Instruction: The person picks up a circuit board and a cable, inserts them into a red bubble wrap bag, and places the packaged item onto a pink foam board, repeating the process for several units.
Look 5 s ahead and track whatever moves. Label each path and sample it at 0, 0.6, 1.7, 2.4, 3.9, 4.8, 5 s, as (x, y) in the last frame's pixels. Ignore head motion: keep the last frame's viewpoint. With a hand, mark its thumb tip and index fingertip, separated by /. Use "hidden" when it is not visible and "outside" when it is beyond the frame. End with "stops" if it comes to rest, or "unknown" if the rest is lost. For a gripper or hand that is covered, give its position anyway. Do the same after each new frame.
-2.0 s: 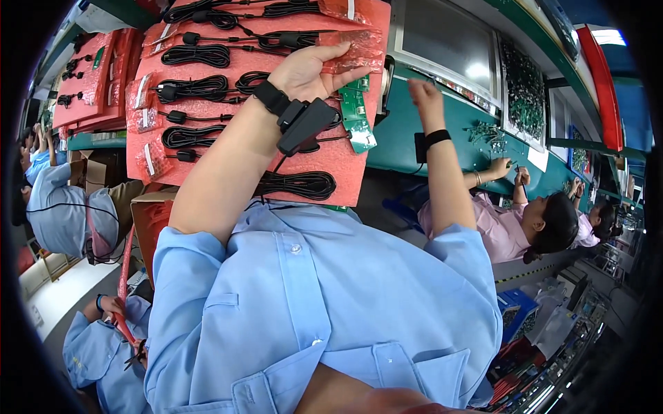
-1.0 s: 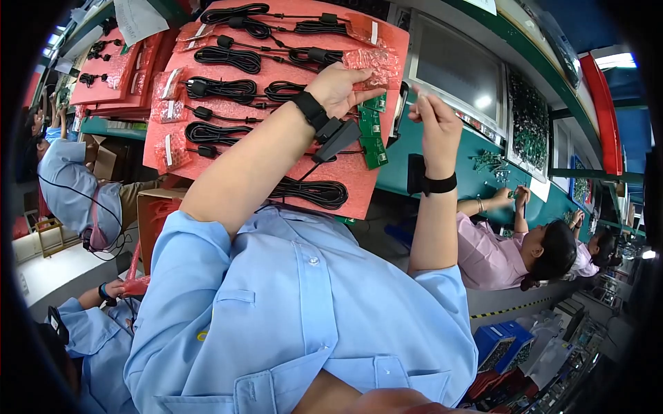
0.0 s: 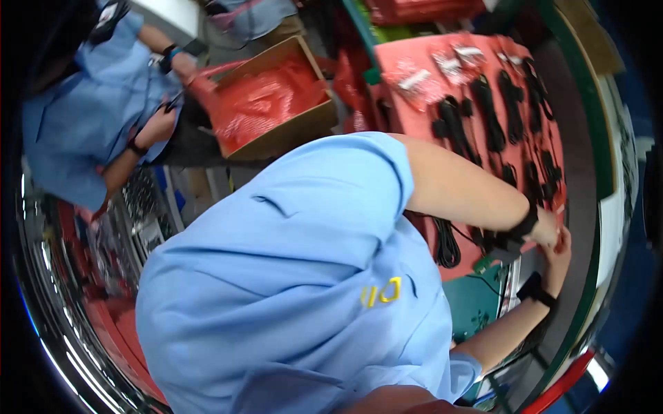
red bubble wrap bag: (554, 226) (558, 212) stops
red bubble wrap bag: hidden (313, 86) (493, 268) (507, 219) (517, 215) stops
green circuit board with cable: (528, 226) (528, 226) (580, 215) (546, 225) (530, 229) hidden hidden
left hand: (542, 251)/(547, 248) (327, 95)/(307, 82) (521, 267)/(518, 269) (532, 208)/(535, 222) (535, 211)/(534, 226) (542, 207)/(541, 224) (539, 212)/(534, 222)
right hand: (545, 240)/(558, 225) (564, 238)/(573, 233) (582, 207)/(589, 200) (547, 219)/(547, 213) (525, 229)/(525, 231) (532, 240)/(536, 224) (527, 247)/(530, 236)

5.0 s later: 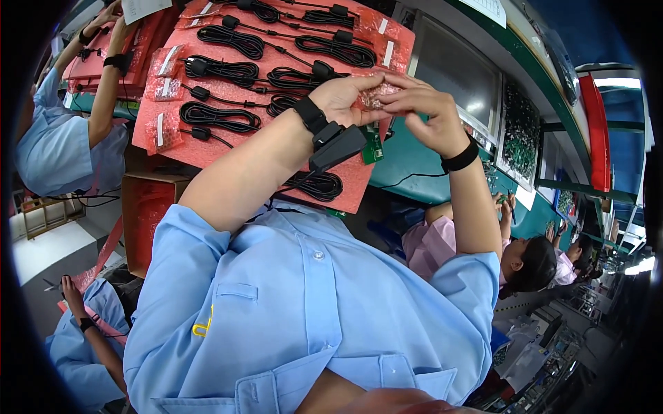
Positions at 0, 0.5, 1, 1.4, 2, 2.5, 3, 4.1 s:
red bubble wrap bag: (377, 93) (382, 86) (380, 88) (380, 79) (381, 96) (442, 79) (381, 66) (381, 66)
red bubble wrap bag: hidden hidden hidden hidden hidden hidden (163, 225) (347, 163)
green circuit board with cable: (372, 119) (372, 119) (372, 119) (372, 119) (372, 119) (372, 119) (372, 119) (370, 84)
white tape strip: hidden hidden (408, 133) (384, 95) (384, 97) (438, 81) hidden hidden
left hand: (377, 69)/(389, 80) (378, 72)/(389, 78) (378, 78)/(389, 83) (378, 85)/(388, 84) (375, 91)/(385, 91) (422, 137)/(427, 120) (166, 214)/(165, 210) (343, 150)/(351, 138)
right hand: (407, 111)/(391, 102) (395, 112)/(387, 120) (404, 137)/(405, 137) (389, 84)/(410, 65) (381, 122)/(383, 76) (441, 85)/(441, 63) (439, 60)/(449, 42) (380, 86)/(383, 65)

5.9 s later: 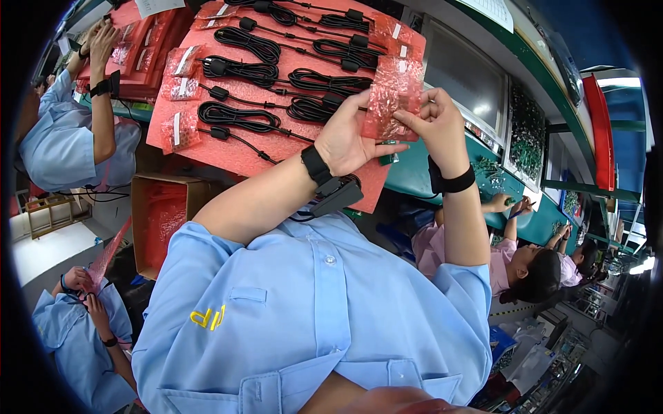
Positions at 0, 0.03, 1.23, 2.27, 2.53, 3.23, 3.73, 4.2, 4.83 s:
red bubble wrap bag: (394, 99) (394, 99) (372, 109) (378, 106) (380, 102) (406, 105) (467, 71) (470, 92) (470, 92)
red bubble wrap bag: hidden hidden hidden hidden hidden hidden hidden (175, 217) (155, 193)
green circuit board with cable: (388, 156) (388, 156) (388, 156) (388, 156) (388, 156) (388, 156) (388, 156) (401, 170) (416, 189)
white tape strip: hidden hidden (430, 104) (442, 127) (395, 117) (399, 114) (434, 92) hidden hidden
left hand: (379, 102)/(404, 107) (379, 101)/(404, 106) (393, 95)/(404, 103) (393, 104)/(401, 105) (391, 109)/(400, 108) (388, 121)/(397, 119) (193, 198)/(205, 194) (181, 214)/(179, 210) (155, 198)/(152, 192)
right hand: (402, 116)/(410, 103) (402, 116)/(412, 101) (442, 116)/(438, 109) (436, 132)/(432, 124) (401, 111)/(420, 91) (396, 132)/(401, 95) (432, 109)/(450, 89) (403, 135)/(409, 119) (416, 171)/(425, 150)

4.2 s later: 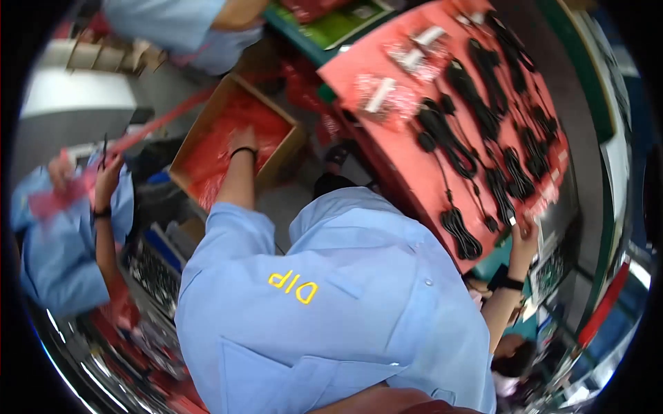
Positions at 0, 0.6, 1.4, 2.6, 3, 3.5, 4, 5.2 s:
red bubble wrap bag: (240, 135) (299, 119) (536, 255) (517, 239) (516, 225) (519, 193) (526, 232) (514, 242)
green circuit board with cable: (512, 255) (509, 270) (552, 289) (533, 247) (536, 241) (537, 245) (538, 250) hidden
left hand: (250, 137)/(248, 130) (294, 129)/(294, 119) (530, 258)/(540, 242) (526, 227)/(531, 237) (529, 219)/(529, 229) (535, 193)/(537, 197) (519, 233)/(523, 240) (526, 235)/(530, 241)
right hand: (515, 224)/(525, 216) (509, 255)/(521, 245) (570, 270)/(570, 259) (533, 229)/(529, 222) (536, 221)/(534, 213) (539, 256)/(545, 253) (522, 260)/(527, 259) (524, 260)/(527, 252)

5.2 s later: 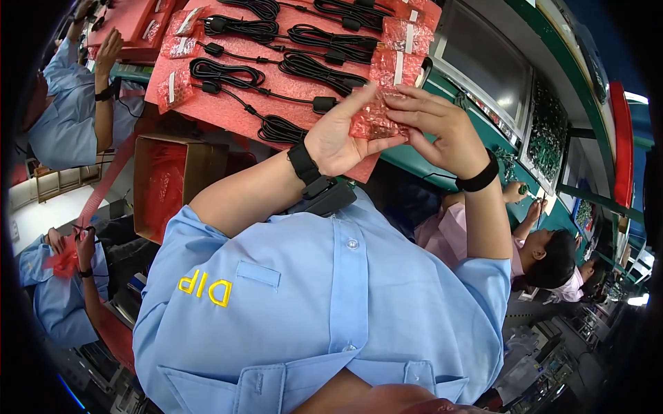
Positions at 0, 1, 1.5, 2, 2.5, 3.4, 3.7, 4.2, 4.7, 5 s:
pink foam board: (290, 64) (290, 64) (290, 64) (290, 64) (290, 64) (257, 51) (253, 49) (250, 56) (259, 24) (262, 27)
red bubble wrap bag: (377, 114) (395, 111) (381, 101) (380, 113) (372, 143) (382, 126) stops
white tape strip: hidden (415, 125) (387, 121) (385, 117) (374, 147) (392, 133) stops
left hand: (373, 92)/(397, 96) (385, 107)/(397, 105) (382, 112)/(392, 103) (376, 110)/(392, 110) (185, 86)/(210, 63) (165, 26)/(177, 29) (165, 19)/(179, 16) (165, 20)/(178, 9) (160, 16)/(175, 4) (158, 18)/(174, 5)
right hand: (414, 126)/(400, 112) (412, 124)/(411, 125) (392, 112)/(419, 86) (394, 128)/(385, 91) (401, 150)/(394, 119) (398, 99)/(402, 85) (390, 86)/(403, 66) (398, 87)/(413, 66) (400, 82)/(418, 62) (395, 76)/(410, 55)

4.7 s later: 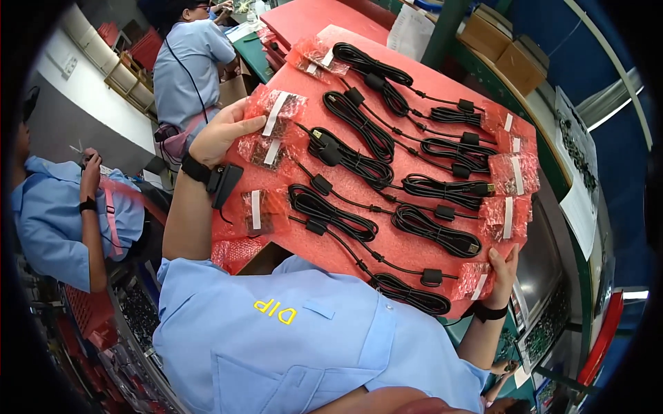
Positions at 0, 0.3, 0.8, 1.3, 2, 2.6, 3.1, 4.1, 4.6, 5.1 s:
pink foam board: (388, 176) (396, 185) (393, 177) (390, 180) (412, 231) (410, 152) (422, 82) (381, 91) (403, 102) (400, 98)
left hand: (263, 117)/(276, 99) (262, 121)/(276, 102) (259, 119)/(272, 100) (260, 123)/(273, 103) (271, 139)/(282, 115) (269, 56)/(273, 48) outside (323, 78)/(333, 76) (337, 95)/(351, 87) (347, 114)/(345, 122)
right hand: (495, 251)/(507, 225) (494, 249)/(504, 222) (492, 254)/(503, 226) (494, 257)/(507, 228) (495, 261)/(505, 237) (451, 174)/(469, 143) (463, 127)/(475, 119) (462, 132)/(469, 126) (449, 154)/(458, 143) (375, 160)/(383, 141)

